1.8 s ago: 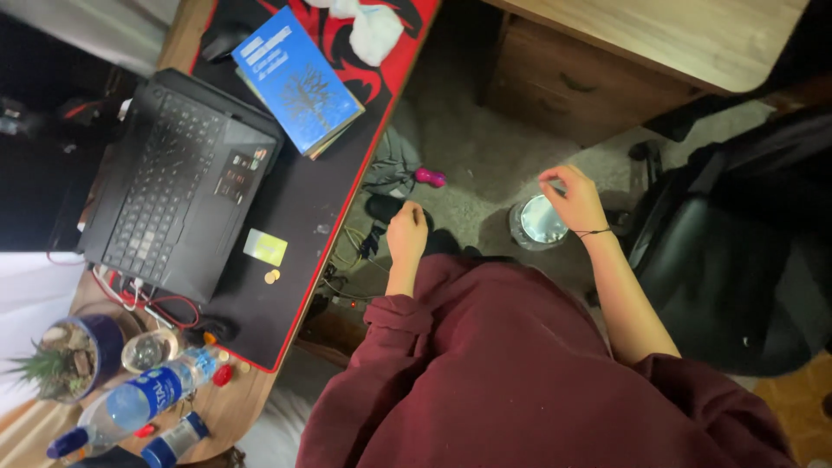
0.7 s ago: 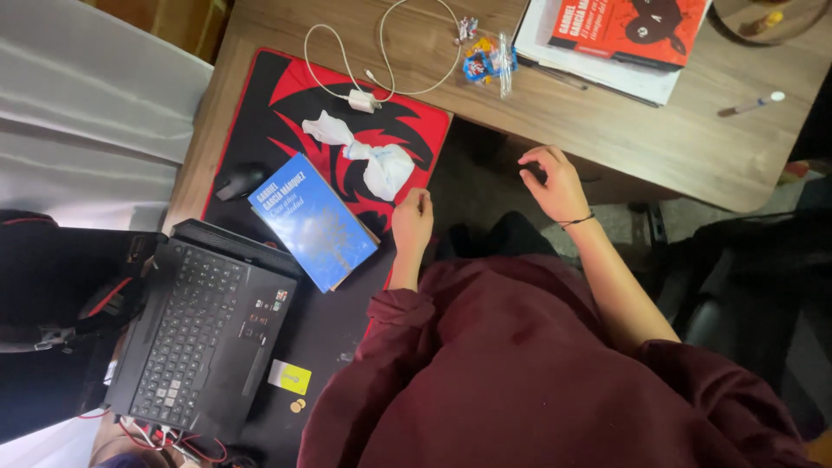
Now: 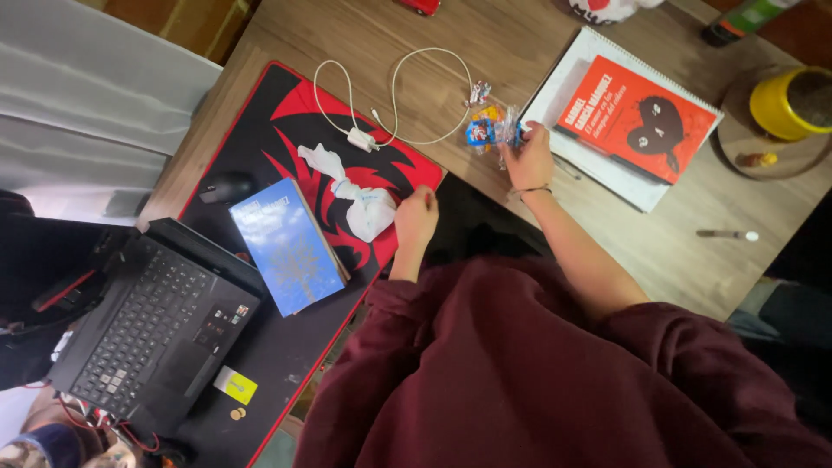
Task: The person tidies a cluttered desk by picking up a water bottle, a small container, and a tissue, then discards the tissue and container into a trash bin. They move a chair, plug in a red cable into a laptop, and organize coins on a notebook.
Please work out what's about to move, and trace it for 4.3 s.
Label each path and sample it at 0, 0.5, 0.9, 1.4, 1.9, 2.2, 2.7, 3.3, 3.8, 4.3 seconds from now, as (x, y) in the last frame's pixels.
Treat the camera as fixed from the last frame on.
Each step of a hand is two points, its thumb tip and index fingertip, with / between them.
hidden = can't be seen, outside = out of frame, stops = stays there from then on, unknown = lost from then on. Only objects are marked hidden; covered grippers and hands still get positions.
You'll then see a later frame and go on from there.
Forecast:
blue and clear candy wrappers: (494, 130) (473, 137) (475, 138) (477, 144) (489, 152) (496, 156) (499, 152) (504, 146) (508, 157) (485, 171)
small silver foil wrapper: (478, 94) (478, 94) (478, 94) (478, 94) (478, 94) (478, 94) (475, 106) (491, 135) (495, 152) (471, 174)
left hand: (430, 195)/(430, 197) (467, 166)/(462, 164) (464, 171)/(460, 171) (468, 173)/(462, 173) (467, 175)/(460, 173) (466, 172)/(459, 174) (467, 174)/(462, 175) (468, 180)/(460, 175) (457, 193)/(452, 190) (432, 267)/(435, 269)
right hand: (497, 146)/(525, 122) (473, 150)/(468, 127) (482, 140)/(479, 133) (480, 147)/(482, 140) (480, 144)/(495, 151) (488, 107)/(491, 105) (479, 116)/(483, 100) (491, 134)/(498, 138) (493, 146)/(502, 156) (468, 166)/(480, 177)

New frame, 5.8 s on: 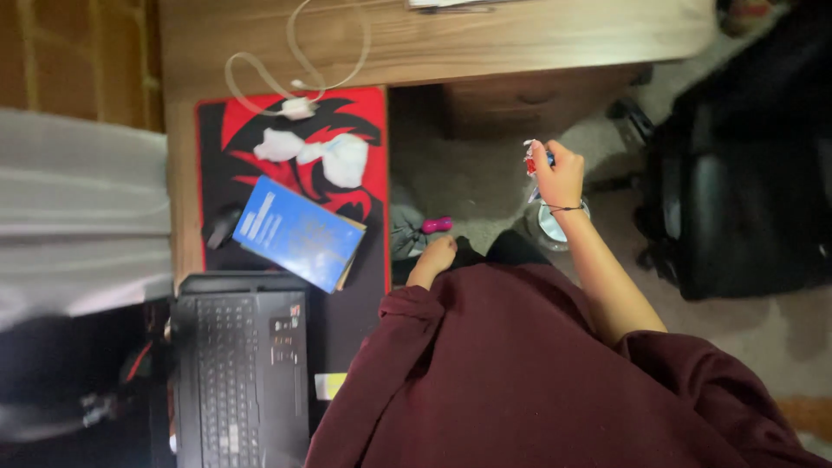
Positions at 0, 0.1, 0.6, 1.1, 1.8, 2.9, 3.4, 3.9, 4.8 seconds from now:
blue and clear candy wrappers: (543, 160) (564, 170) (661, 248) (713, 316) (693, 294) (652, 300) (641, 281) (606, 271) (604, 268)
small silver foil wrapper: (529, 148) (550, 157) (651, 232) (702, 301) (683, 279) (652, 281) (640, 260) hidden hidden
left hand: (453, 246)/(457, 251) (461, 249)/(464, 254) (524, 298)/(517, 298) outside outside outside (607, 280)/(605, 256) (618, 263)/(625, 252) (609, 277)/(604, 265)
right hand: (536, 144)/(539, 161) (559, 153)/(560, 172) (660, 229)/(654, 249) (712, 300)/(706, 316) (694, 281)/(687, 295) (645, 283)/(638, 301) (634, 263)/(629, 277) (614, 254)/(610, 255) (628, 246)/(613, 261)

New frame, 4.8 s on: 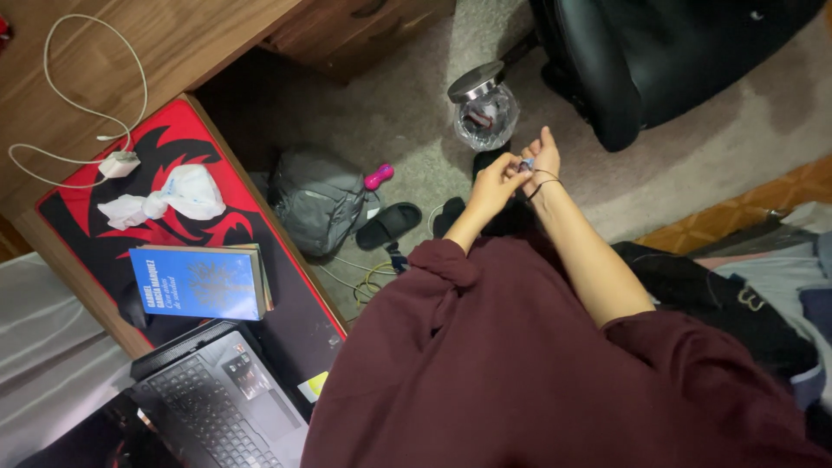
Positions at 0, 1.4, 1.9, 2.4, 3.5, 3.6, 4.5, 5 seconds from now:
blue and clear candy wrappers: (526, 165) (480, 141) (499, 130) (500, 115) hidden hidden hidden hidden
left hand: (531, 175)/(523, 163) (475, 143)/(476, 151) (479, 141)/(475, 139) (478, 149)/(476, 146) (491, 163)/(495, 157) (489, 168)/(493, 162) (401, 231)/(405, 221) (372, 244)/(372, 233)
right hand: (545, 126)/(535, 151) (489, 144)/(487, 147) (498, 130)/(495, 133) (500, 122)/(503, 115) (509, 152)/(509, 148) (513, 158)/(513, 154) (465, 202)/(462, 196) (451, 181)/(447, 182)

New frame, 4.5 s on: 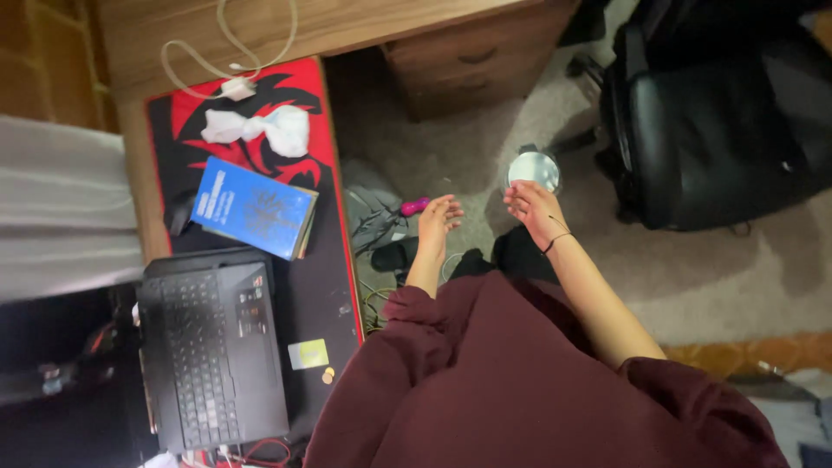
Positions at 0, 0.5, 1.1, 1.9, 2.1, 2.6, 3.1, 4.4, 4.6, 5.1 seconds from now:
left hand: (447, 201)/(452, 195) (422, 195)/(426, 187) (445, 191)/(449, 183) (347, 95)/(352, 88) (346, 83)/(351, 76) (350, 5)/(356, 0) outside outside/(314, 1) (344, 13)/(322, 12) (341, 6)/outside
right hand: (517, 185)/(514, 181) (514, 156)/(510, 157) (533, 125)/(527, 130) (434, 29)/(424, 33) (436, 22)/(425, 25) outside outside outside outside outside

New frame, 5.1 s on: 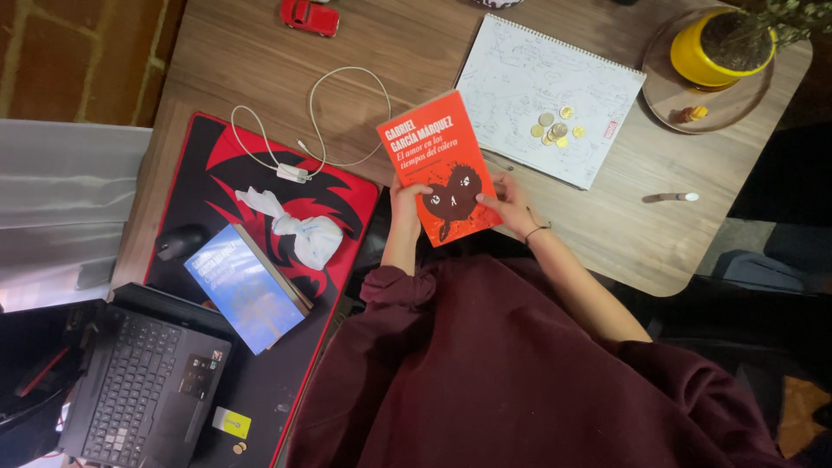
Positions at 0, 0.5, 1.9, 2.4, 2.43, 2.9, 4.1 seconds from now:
red paperback book: (439, 168) (439, 166) (400, 146) stops
large two-tone coin: (559, 130) (559, 130) (559, 130) (551, 135) (551, 135) hidden (498, 183)
gold and silver coin: (547, 138) (547, 138) (547, 138) (547, 138) (547, 138) hidden (499, 181)
left hand: (432, 191)/(417, 162) (438, 182)/(412, 161) (463, 165)/(471, 149) (473, 156)/(482, 150) (473, 156)/(482, 150) (471, 159)/(480, 153) (507, 161)/(517, 167)
right hand: (471, 199)/(479, 181) (467, 190)/(479, 179) (555, 141)/(566, 122) (540, 137)/(551, 119) (540, 137)/(552, 118) (537, 143)/(548, 129) (563, 151)/(568, 147)

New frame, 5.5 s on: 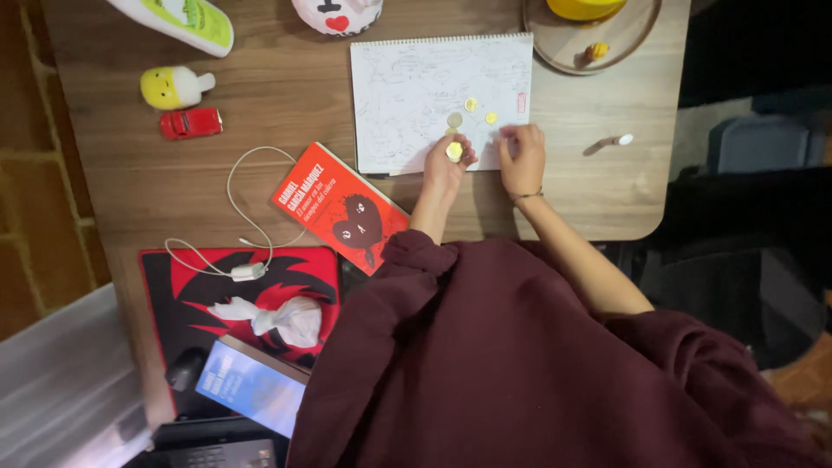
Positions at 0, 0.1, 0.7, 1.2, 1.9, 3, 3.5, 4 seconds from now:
large silver coin: (455, 120) (455, 120) (455, 120) (455, 120) (455, 120) (425, 160) (415, 168) (410, 191)
dull gold coin: (451, 131) (451, 131) (451, 131) (451, 131) (451, 131) hidden (438, 146) (413, 180)
gold and silver coin: (471, 104) (471, 104) (471, 104) (466, 104) (434, 162) hidden hidden hidden
small gold coin: (491, 118) (491, 118) (464, 150) hidden hidden hidden hidden hidden
left hand: (456, 135)/(465, 139) (451, 132)/(461, 137) (456, 134)/(468, 142) (430, 134)/(440, 149) (431, 131)/(446, 145) (414, 134)/(436, 149) (411, 150)/(423, 161) (407, 168)/(415, 173)
right hand: (500, 139)/(503, 133) (491, 131)/(499, 115) (466, 146)/(475, 145) (465, 129)/(466, 104) (432, 153)/(441, 150) (423, 169)/(433, 155) (440, 154)/(443, 135) (418, 176)/(419, 168)

